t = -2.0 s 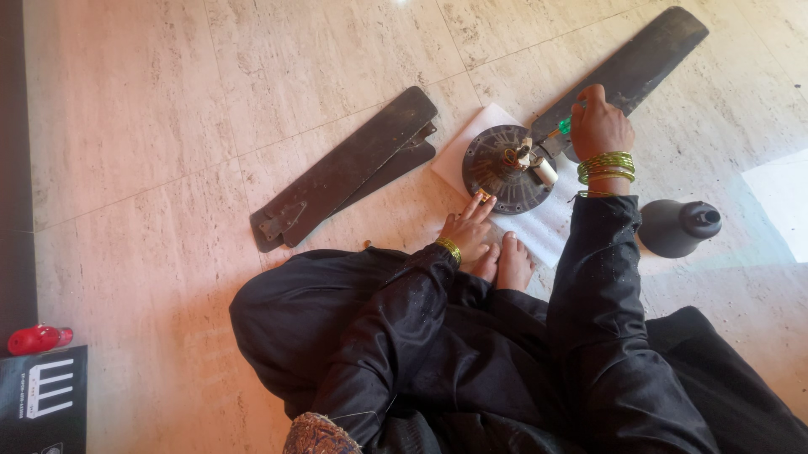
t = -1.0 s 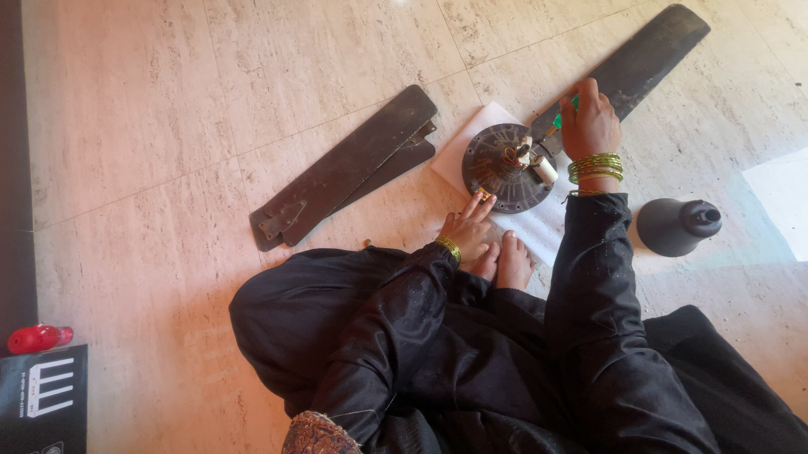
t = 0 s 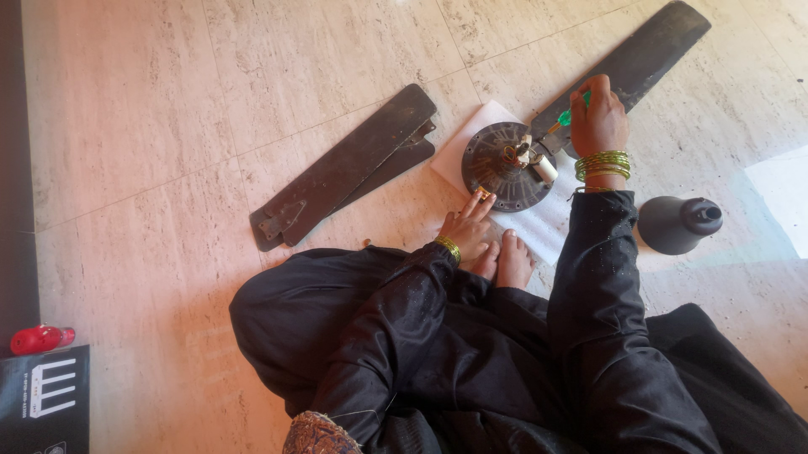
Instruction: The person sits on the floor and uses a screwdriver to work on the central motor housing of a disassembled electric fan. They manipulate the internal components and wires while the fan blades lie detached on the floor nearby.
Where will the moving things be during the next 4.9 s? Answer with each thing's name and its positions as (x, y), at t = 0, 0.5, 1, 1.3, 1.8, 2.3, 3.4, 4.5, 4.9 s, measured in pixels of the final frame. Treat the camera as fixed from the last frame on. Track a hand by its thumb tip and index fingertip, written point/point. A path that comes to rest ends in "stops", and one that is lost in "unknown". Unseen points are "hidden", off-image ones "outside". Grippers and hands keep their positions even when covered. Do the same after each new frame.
green-handled screwdriver: (564, 119) (565, 119) (565, 118) (567, 115) (568, 114) (569, 112) (560, 110) (486, 161) (490, 162)
small metal screw: hidden hidden hidden hidden hidden hidden (534, 143) (474, 195) (475, 196)
left hand: (482, 246)/(476, 235) (482, 245)/(476, 236) (482, 246)/(477, 235) (482, 246)/(475, 236) (482, 246)/(476, 238) (481, 248)/(474, 239) (482, 251)/(479, 238) (478, 205)/(475, 177) (472, 202)/(473, 192)
right hand: (576, 92)/(585, 94) (574, 90)/(586, 98) (576, 98)/(586, 96) (587, 106)/(581, 91) (578, 100)/(586, 85) (585, 98)/(589, 85) (574, 92)/(578, 81) (480, 141)/(492, 124) (486, 147)/(495, 130)

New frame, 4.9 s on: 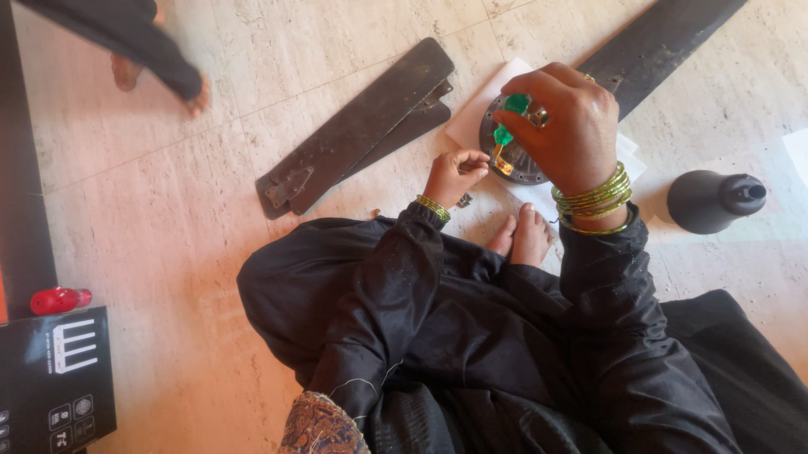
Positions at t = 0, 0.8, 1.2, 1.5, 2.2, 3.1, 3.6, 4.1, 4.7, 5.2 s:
green-handled screwdriver: (504, 134) (500, 139) (505, 138) (501, 137) (573, 98) (609, 84) (611, 92) (627, 94) (624, 107) (614, 153)
small metal screw: (489, 164) (487, 168) (447, 192) (454, 193) hidden hidden hidden hidden hidden hidden
left hand: (486, 171)/(487, 159) (485, 177)/(485, 166) (448, 195)/(450, 191) (454, 197)/(456, 191) (455, 200)/(455, 184) (456, 196)/(454, 183) (456, 196)/(453, 183) (455, 197)/(452, 185) (455, 197)/(452, 184) (469, 182)/(464, 164)
right hand: (500, 116)/(512, 96) (494, 123)/(508, 104) (504, 121)/(515, 105) (500, 123)/(512, 104) (604, 70)/(612, 57) (628, 67)/(639, 51) (629, 79)/(631, 67) (650, 74)/(654, 58) (651, 94)/(652, 92) (620, 151)/(630, 142)

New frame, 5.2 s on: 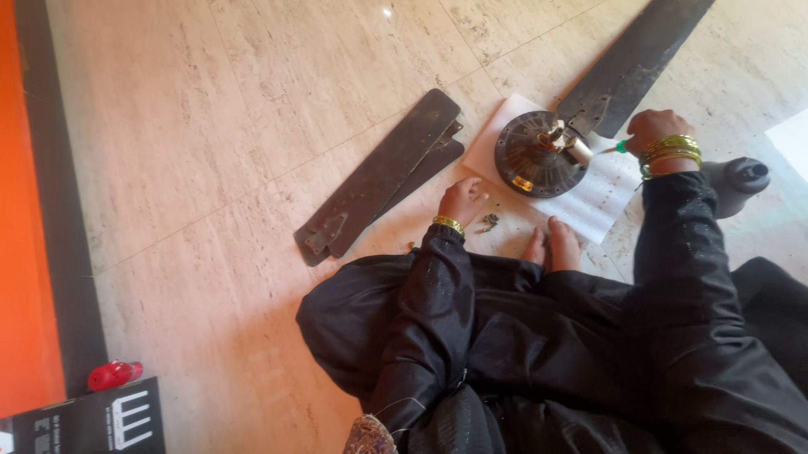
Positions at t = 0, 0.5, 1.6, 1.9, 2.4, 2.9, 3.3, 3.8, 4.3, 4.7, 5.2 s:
green-handled screwdriver: (620, 148) hidden (647, 177) (602, 166) (640, 191) (588, 171) (584, 167) (589, 161) (625, 158) (551, 234) (555, 231)
left hand: (487, 194)/(480, 179) (475, 179)/(466, 159) (540, 260)/(544, 237) (557, 243)/(564, 228) (491, 169)/(492, 148) (508, 162)/(509, 148) (507, 158)/(509, 145) (515, 163)/(516, 150) (542, 216)/(537, 215) (553, 265)/(543, 258) (550, 270)/(535, 261)
right hand: (625, 144)/(633, 135) (622, 155)/(631, 153) (636, 169)/(652, 176) (612, 182)/(618, 180) (644, 198)/(642, 182) (596, 185)/(596, 163) (585, 176)/(591, 161) (588, 173)/(598, 155) (600, 182)/(619, 162) (551, 244)/(557, 234) (552, 245)/(565, 250)

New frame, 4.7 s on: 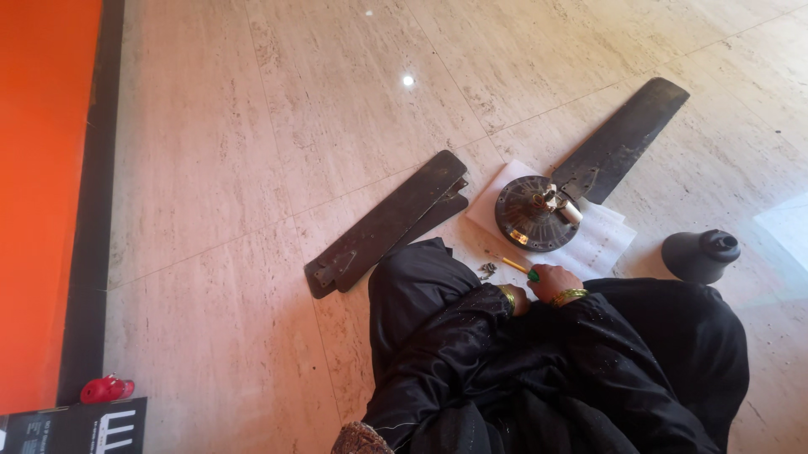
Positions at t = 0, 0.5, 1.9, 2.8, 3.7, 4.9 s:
green-handled screwdriver: (529, 272) (532, 269) (537, 272) (533, 270) (540, 248) (546, 241)
left hand: (532, 306)/(523, 302) (529, 311)/(515, 304) (460, 243)/(462, 242) (479, 205)/(473, 202) (483, 236)/(485, 234) (479, 279)/(507, 263)
right hand: (529, 281)/(534, 274) (530, 282)/(542, 289) (540, 281)/(551, 282) (537, 282)/(545, 280) (541, 260)/(550, 261) (545, 252)/(551, 254)

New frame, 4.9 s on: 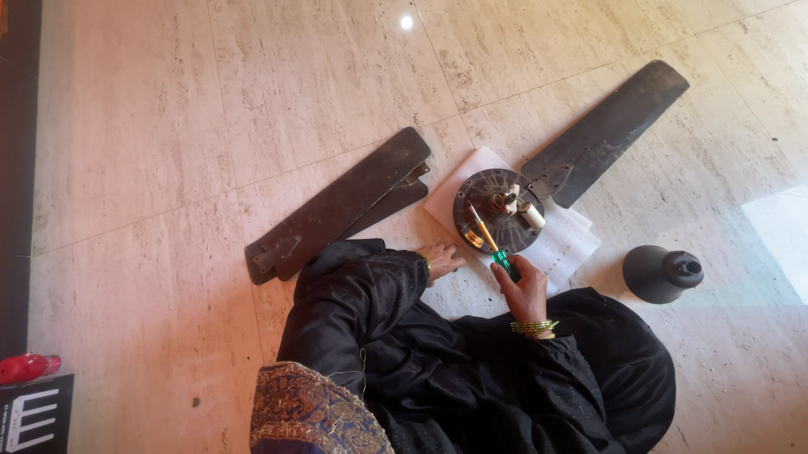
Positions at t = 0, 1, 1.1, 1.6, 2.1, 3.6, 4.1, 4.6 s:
green-handled screwdriver: (496, 251) (499, 246) (498, 246) (498, 243) (499, 243) (625, 212) (594, 202) (584, 190)
dark brown fan blade: (606, 132) (606, 132) (606, 132) (606, 132) (606, 132) (606, 132) (606, 132) (596, 114)
left hand: (429, 278)/(459, 263) (446, 270)/(453, 268) (447, 268)/(454, 267) (444, 266)/(452, 264) (444, 265)/(457, 257) (471, 224)/(474, 189) (473, 225)/(476, 193) (470, 233)/(475, 201)
right hand: (492, 264)/(500, 265) (494, 261)/(503, 263) (496, 260)/(503, 262) (494, 257)/(502, 259) (495, 257)/(502, 260) (606, 198)/(594, 209) (575, 194)/(570, 197) (567, 193)/(573, 191)

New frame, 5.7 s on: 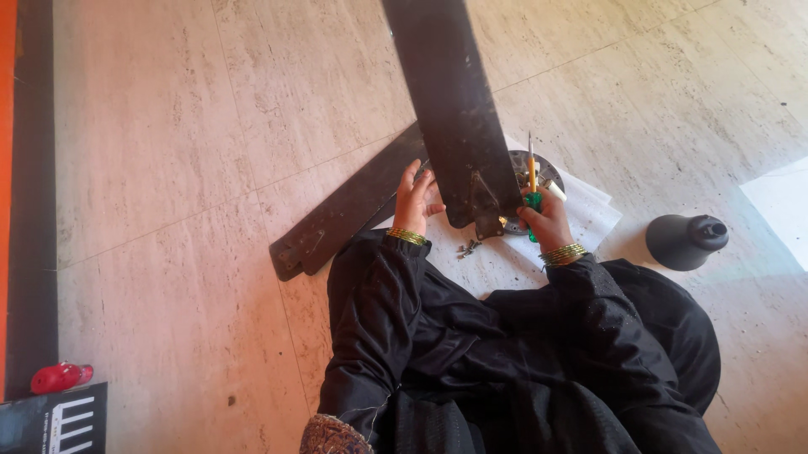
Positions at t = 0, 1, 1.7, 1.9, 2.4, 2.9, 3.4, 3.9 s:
green-handled screwdriver: (533, 189) (563, 183) (584, 216) (577, 221) (577, 220) (576, 218) (575, 217) (547, 208)
dark brown fan blade: (448, 95) (367, 136) (357, 196) (360, 193) stops
left hand: (425, 172)/(417, 161) (405, 187)/(401, 181) (372, 193)/(374, 188) (376, 194)/(378, 189) (381, 197)/(384, 193) (386, 190)/(389, 191) (406, 187)/(413, 187) (444, 171)/(443, 174)
right hand: (520, 210)/(521, 194) (544, 194)/(542, 188) (567, 220)/(566, 216) (562, 225)/(562, 223) (561, 225)/(561, 222) (559, 223)/(561, 220) (558, 222)/(559, 219) (535, 218)/(535, 211)

